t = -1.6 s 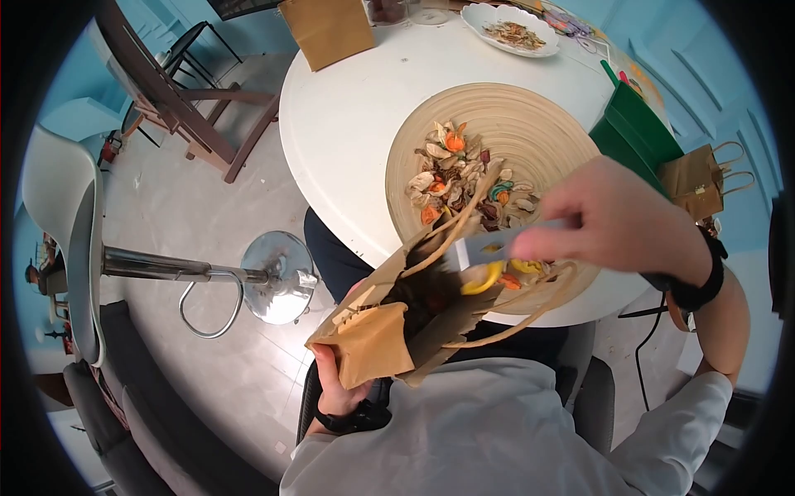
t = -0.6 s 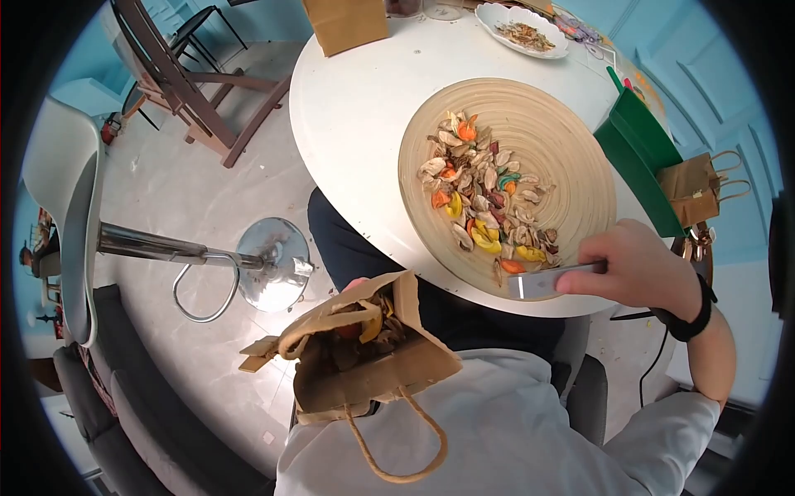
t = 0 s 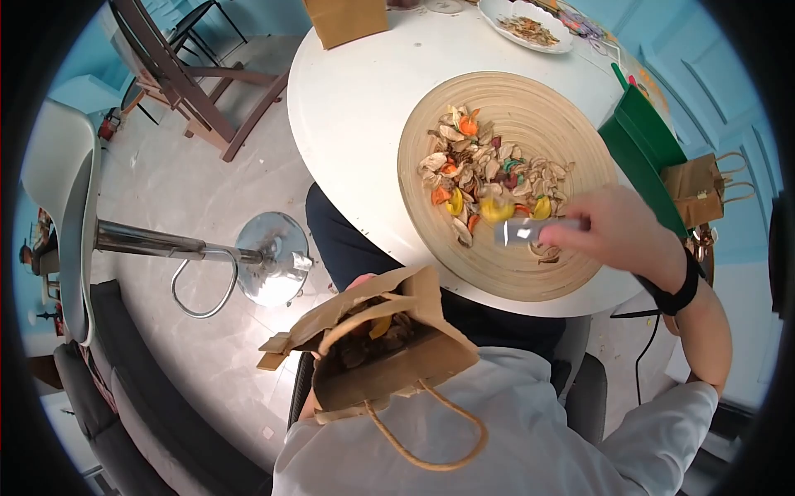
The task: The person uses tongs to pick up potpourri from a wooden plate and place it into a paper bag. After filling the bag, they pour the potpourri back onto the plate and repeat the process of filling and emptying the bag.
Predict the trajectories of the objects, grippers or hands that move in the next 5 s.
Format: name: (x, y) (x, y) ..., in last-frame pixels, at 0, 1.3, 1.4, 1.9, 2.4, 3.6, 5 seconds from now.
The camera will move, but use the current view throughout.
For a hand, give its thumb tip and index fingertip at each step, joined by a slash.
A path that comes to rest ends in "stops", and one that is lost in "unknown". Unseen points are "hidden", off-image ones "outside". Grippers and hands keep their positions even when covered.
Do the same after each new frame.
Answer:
metal tongs: (542, 231) (538, 197) (537, 197) (570, 192) (480, 287) (660, 221) (633, 229)
brown paper bag with wooden clothespin: (379, 343) (406, 333) (406, 333) (411, 319) (409, 319) (340, 354) (509, 212)
yellow potpourri petals: (496, 207) (496, 199) (496, 200) (522, 193) (444, 279) (352, 332) hidden
left hand: (342, 276)/(387, 253) (321, 303)/(379, 269) (318, 310)/(378, 273) (305, 324)/(370, 271) (314, 326)/(379, 269) (326, 307)/(368, 278) (334, 303)/(434, 300)
right hand: (545, 243)/(590, 243) (540, 197)/(589, 224) (539, 197)/(586, 224) (571, 191)/(621, 226) (508, 303)/(560, 279) (660, 237)/(667, 238) (641, 258)/(663, 242)

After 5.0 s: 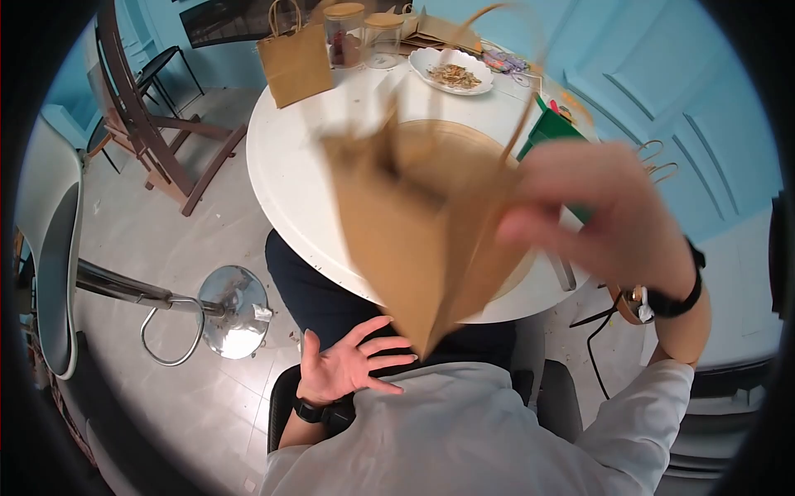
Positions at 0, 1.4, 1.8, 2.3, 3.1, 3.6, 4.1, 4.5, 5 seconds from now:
brown paper bag with wooden clothespin: (429, 229) (597, 165) (592, 158) stops
brown paper bag with binder clip: (296, 66) (296, 66) (296, 66) (297, 67) (300, 246) (333, 290) (332, 346) (344, 355) (357, 351)
left hand: (297, 327)/(383, 319) (272, 378)/(378, 320) (277, 84)/(272, 74) (272, 60)/(267, 50) (257, 328)/(251, 311) (200, 372)/(201, 288) (236, 356)/(301, 287) (283, 349)/(310, 301) (313, 393)/(309, 308)
right hand: (512, 228)/(534, 215) (620, 148)/(630, 161) (571, 252)/(574, 252) (556, 266)/(553, 267) (362, 241)/(356, 229) (393, 296)/(393, 270) (411, 341)/(399, 299) (453, 336)/(425, 314) (430, 345)/(415, 333)

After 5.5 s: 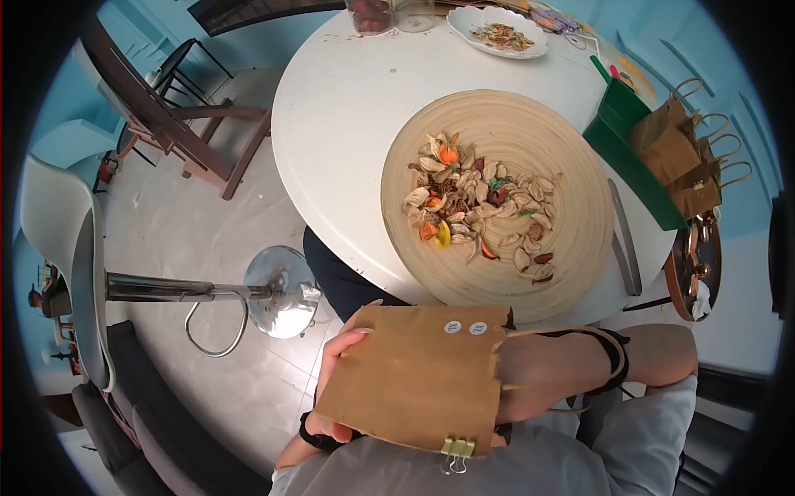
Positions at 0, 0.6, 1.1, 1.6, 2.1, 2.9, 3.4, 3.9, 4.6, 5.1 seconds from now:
metal tongs: (625, 238) (625, 238) (625, 238) (625, 238) (623, 242) (581, 244) (587, 267) (553, 178) (555, 174) (530, 174)
brown paper bag with binder clip: (414, 376) (397, 356) (399, 352) (398, 353) (405, 350) (405, 353) (411, 356) (408, 353) stops
orange dried flower: (447, 154) (447, 154) (447, 154) (447, 154) (447, 154) (447, 154) (447, 154) (447, 154) (498, 171) hidden
left hand: (339, 441)/(363, 326) (296, 375)/(356, 312) (298, 365)/(361, 311) (286, 361)/(356, 309) (283, 364)/(343, 310) (276, 372)/(341, 320) (292, 371)/(358, 322) (295, 370)/(363, 317) stops
right hand: (477, 412)/(459, 402) (431, 395)/(388, 386) (440, 375)/(423, 357) (621, 266)/(615, 248) (614, 245)/(630, 223) (598, 265)/(604, 243) (607, 287)/(611, 255) (579, 204)/(578, 176) (576, 187)/(580, 182) (557, 203)/(559, 169)

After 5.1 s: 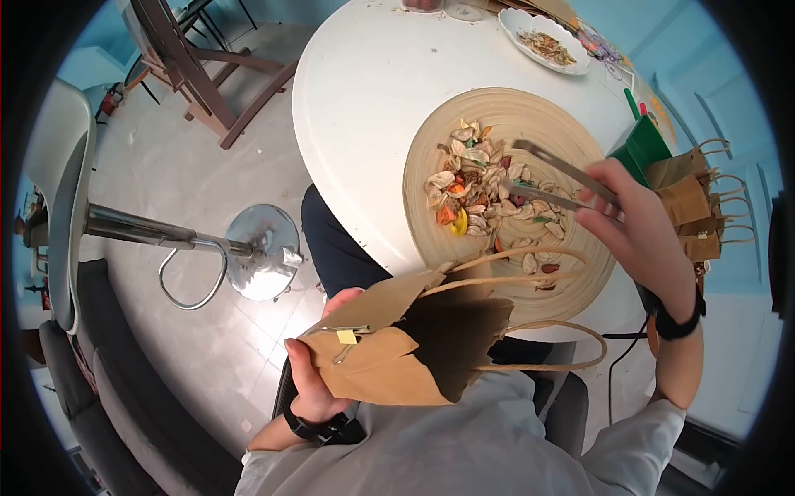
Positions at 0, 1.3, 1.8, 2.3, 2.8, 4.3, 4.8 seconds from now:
metal tongs: (565, 184) (568, 295) (558, 183) (580, 201) (579, 255) (568, 249) (550, 168)
right hand: (582, 218)/(590, 186) (576, 320)/(574, 279) (573, 206)/(583, 186) (597, 219)/(604, 212) (596, 274)/(593, 245) (600, 257)/(591, 251) (566, 174)/(577, 186)

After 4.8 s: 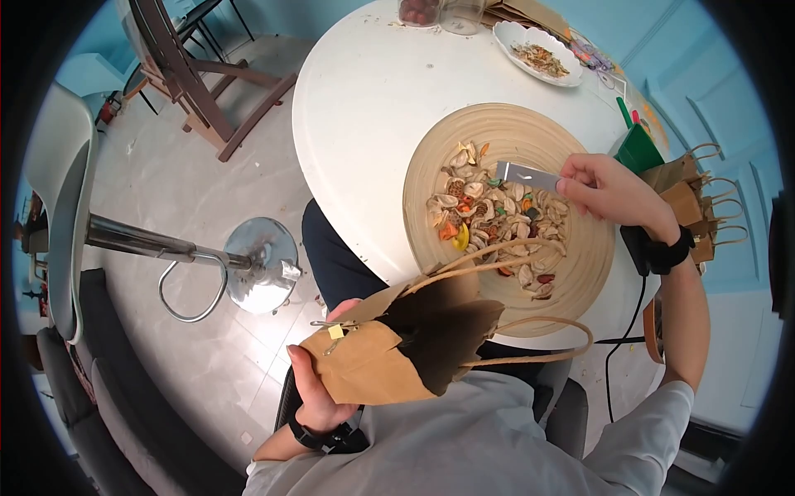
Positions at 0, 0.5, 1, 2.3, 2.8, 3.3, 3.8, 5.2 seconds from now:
metal tongs: (544, 181) (550, 197) (561, 275) (510, 181) (568, 195) (521, 303) (523, 182) (570, 209)
right hand: (560, 186)/(571, 197) (567, 204)/(578, 215) (586, 278)/(586, 273) (521, 198)/(540, 186) (586, 211)/(592, 218) (559, 317)/(562, 298) (541, 205)/(550, 186) (598, 235)/(598, 234)

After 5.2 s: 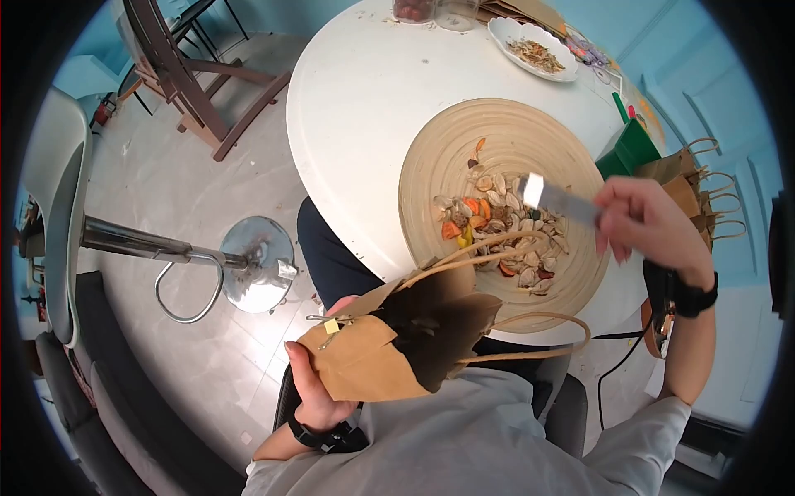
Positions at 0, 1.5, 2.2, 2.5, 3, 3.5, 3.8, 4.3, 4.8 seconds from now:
metal tongs: (568, 203) (569, 195) (581, 223) (566, 201) (534, 195) (580, 204) (561, 232) (547, 199) (568, 221)
right hand: (596, 230)/(596, 228) (585, 214)/(598, 202) (600, 240)/(607, 237) (585, 231)/(594, 220) (549, 201)/(566, 218) (598, 221)/(602, 234) (583, 252)/(587, 255) (564, 217)/(579, 209) (584, 239)/(591, 235)

